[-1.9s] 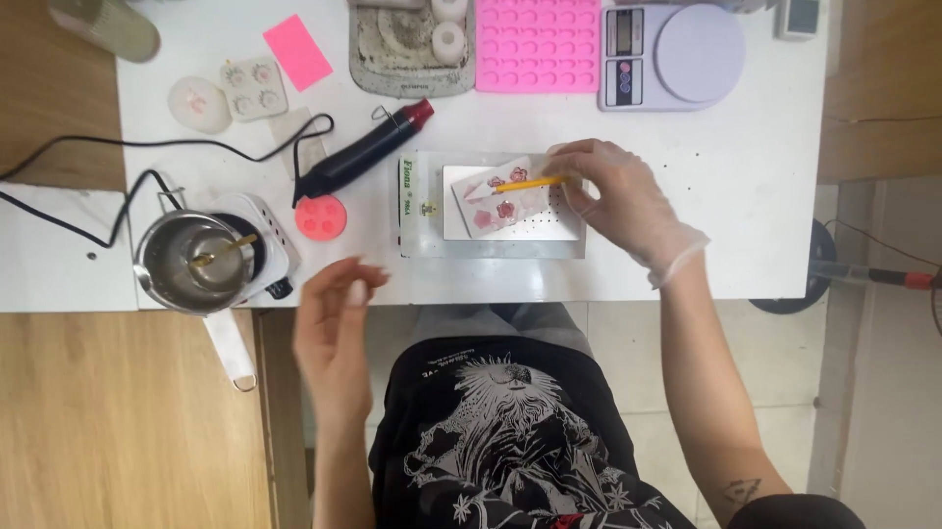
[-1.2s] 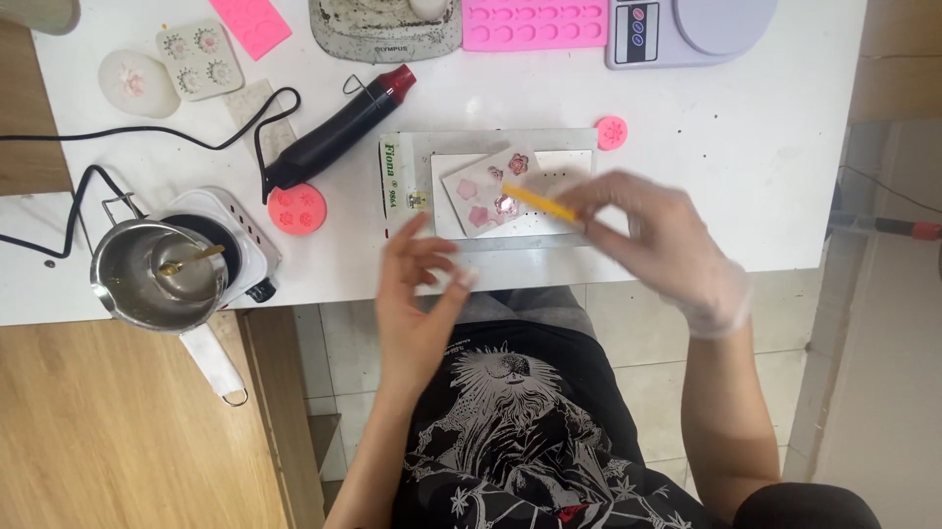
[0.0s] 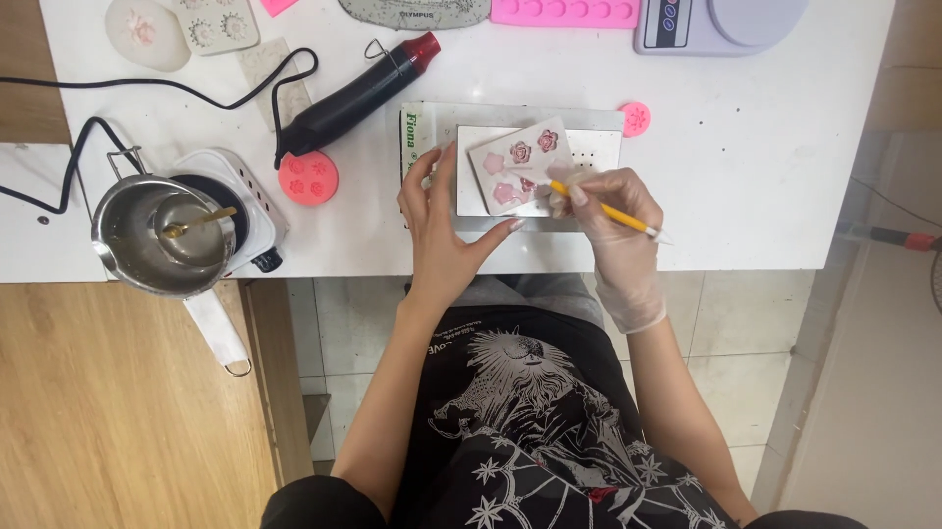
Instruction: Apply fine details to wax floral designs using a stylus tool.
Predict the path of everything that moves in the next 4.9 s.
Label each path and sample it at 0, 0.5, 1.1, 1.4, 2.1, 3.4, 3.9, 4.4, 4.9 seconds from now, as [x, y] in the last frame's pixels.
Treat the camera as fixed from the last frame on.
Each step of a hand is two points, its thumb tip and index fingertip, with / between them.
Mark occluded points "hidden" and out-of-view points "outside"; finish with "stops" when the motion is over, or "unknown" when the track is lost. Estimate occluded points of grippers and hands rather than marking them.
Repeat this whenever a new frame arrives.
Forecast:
yellow stylus tool with white tips: [603, 209] [594, 205] [587, 203] [586, 205] [593, 201] [605, 185] [632, 199] [609, 227] [635, 216]
right hand: [573, 190]/[579, 192] [565, 188]/[575, 199] [558, 191]/[565, 197] [558, 190]/[566, 199] [566, 182]/[572, 190] [594, 152]/[594, 180] [617, 175]/[606, 186] [577, 210]/[586, 213] [607, 192]/[614, 203]

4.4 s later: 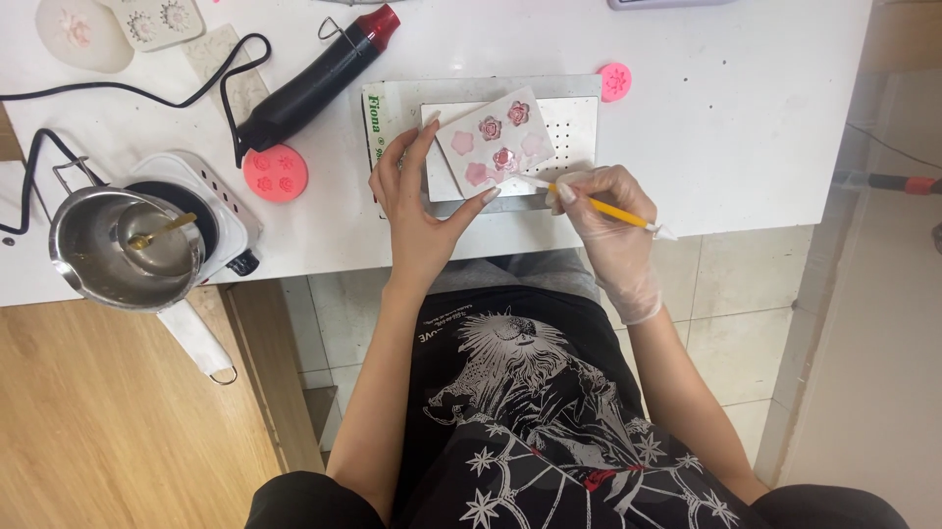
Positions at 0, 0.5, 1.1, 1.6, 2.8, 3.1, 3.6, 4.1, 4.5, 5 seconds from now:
yellow stylus tool with white tips: [598, 206] [625, 192] [628, 179] [630, 178] [641, 178] [630, 177] [634, 171] [632, 168] [630, 167] [631, 161]
right hand: [563, 189]/[573, 193] [594, 168]/[602, 179] [599, 157]/[606, 167] [598, 155]/[602, 163] [623, 149]/[615, 160] [597, 150]/[604, 163] [596, 148]/[598, 155] stops

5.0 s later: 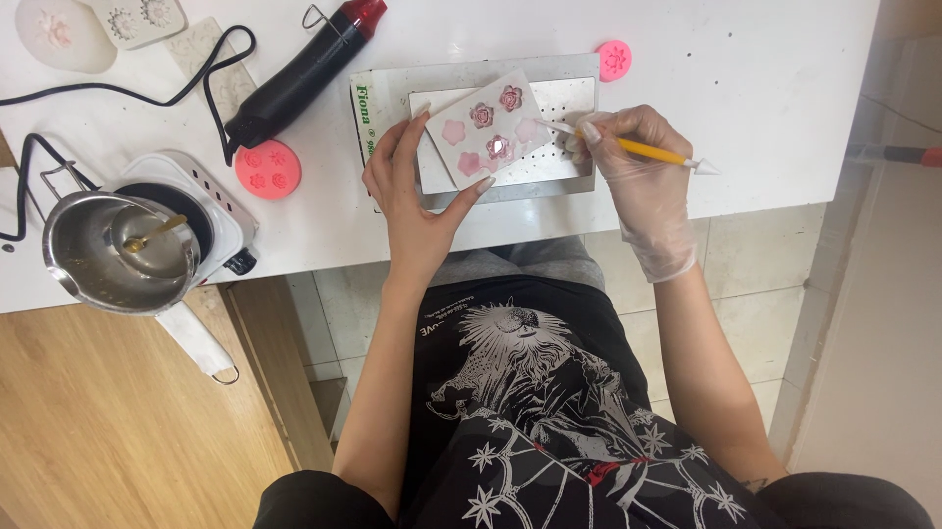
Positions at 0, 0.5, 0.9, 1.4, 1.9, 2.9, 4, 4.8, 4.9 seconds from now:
yellow stylus tool with white tips: [630, 145] [632, 140] [637, 127] [637, 121] [637, 118] [635, 113] [618, 120] [583, 125] [585, 125]
right hand: [588, 128]/[594, 137] [587, 123]/[594, 131] [589, 119]/[595, 125] [588, 117]/[596, 123] [585, 114]/[594, 119] [586, 107]/[593, 114] [577, 114]/[584, 110] [543, 123]/[554, 123] [548, 120]/[557, 125]

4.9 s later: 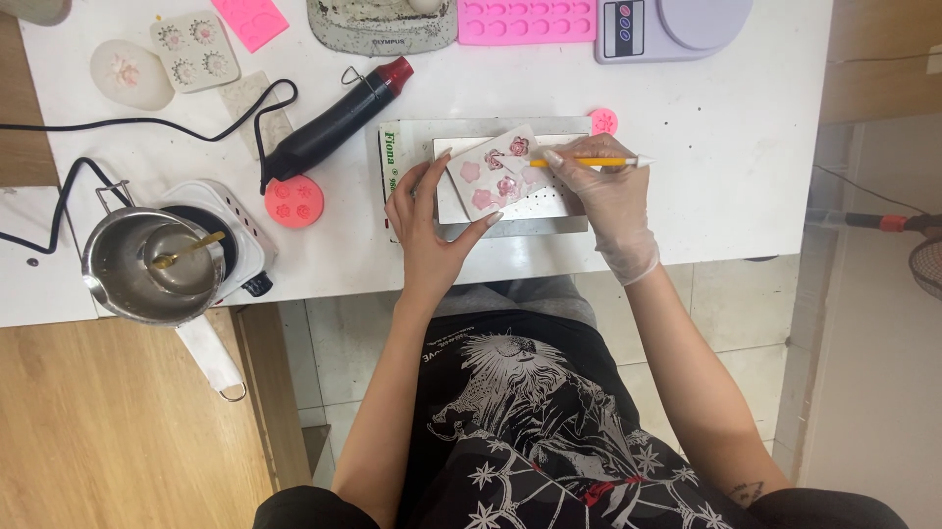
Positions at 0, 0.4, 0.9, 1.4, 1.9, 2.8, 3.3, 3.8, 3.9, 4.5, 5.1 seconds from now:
yellow stylus tool with white tips: [581, 162] [588, 161] [641, 159] [635, 183] [640, 163] [636, 162] [639, 179] [616, 213] [612, 211] [601, 213] [590, 220]
right hand: [550, 157]/[558, 161] [566, 155]/[567, 158] [634, 136]/[597, 151] [593, 173]/[594, 174] [603, 154]/[584, 164] [594, 156]/[578, 166] [600, 166]/[601, 170] [578, 183]/[587, 192] [577, 182]/[585, 191] [566, 185]/[576, 184] [557, 185]/[571, 188]

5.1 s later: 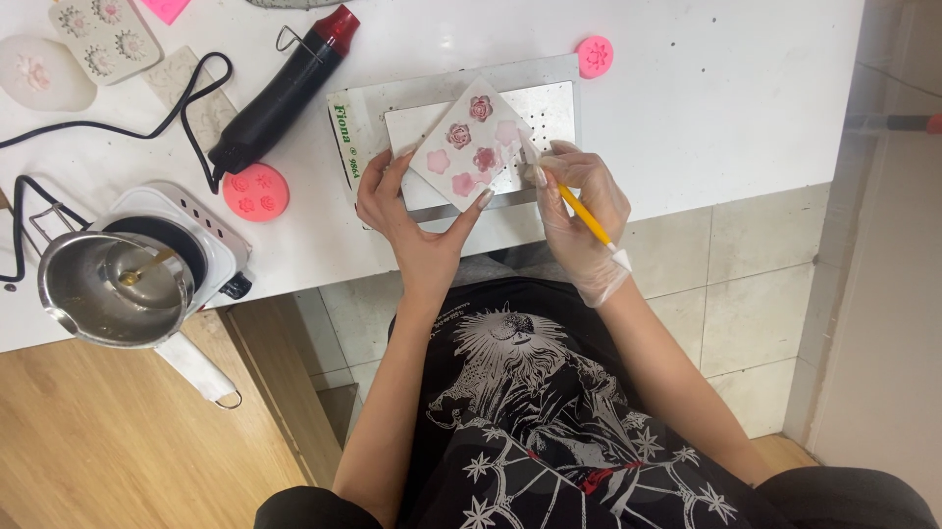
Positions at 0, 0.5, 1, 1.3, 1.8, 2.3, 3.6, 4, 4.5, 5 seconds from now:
left hand: [486, 199]/[404, 153] [488, 200]/[404, 153] [487, 198]/[404, 153] [489, 198]/[405, 153] [503, 203]/[411, 175] [503, 216]/[429, 191] stops

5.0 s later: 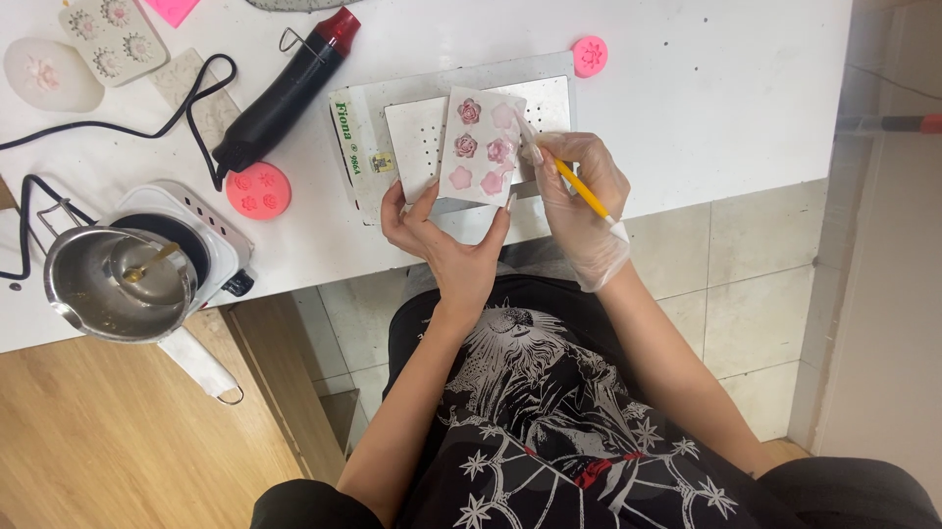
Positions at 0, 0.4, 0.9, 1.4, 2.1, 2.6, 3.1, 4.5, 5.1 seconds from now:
yellow stylus tool with white tips: [575, 185] [581, 178] [584, 177] [586, 172] [593, 165] [587, 169] [609, 163] [592, 159] [585, 156]
left hand: [501, 209]/[426, 184] [501, 209]/[426, 184] [501, 209]/[428, 184] [501, 208]/[425, 182] [499, 208]/[425, 181] [500, 206]/[426, 181] [493, 209]/[418, 175] [523, 77]/[514, 105] [490, 91]/[488, 110]
right hand: [540, 150]/[550, 149] [545, 149]/[554, 147] [546, 146]/[554, 145] [547, 144]/[553, 142] [551, 141]/[556, 137] [549, 145]/[555, 142] [568, 141]/[572, 137] [555, 143]/[554, 134] [542, 144]/[542, 136]

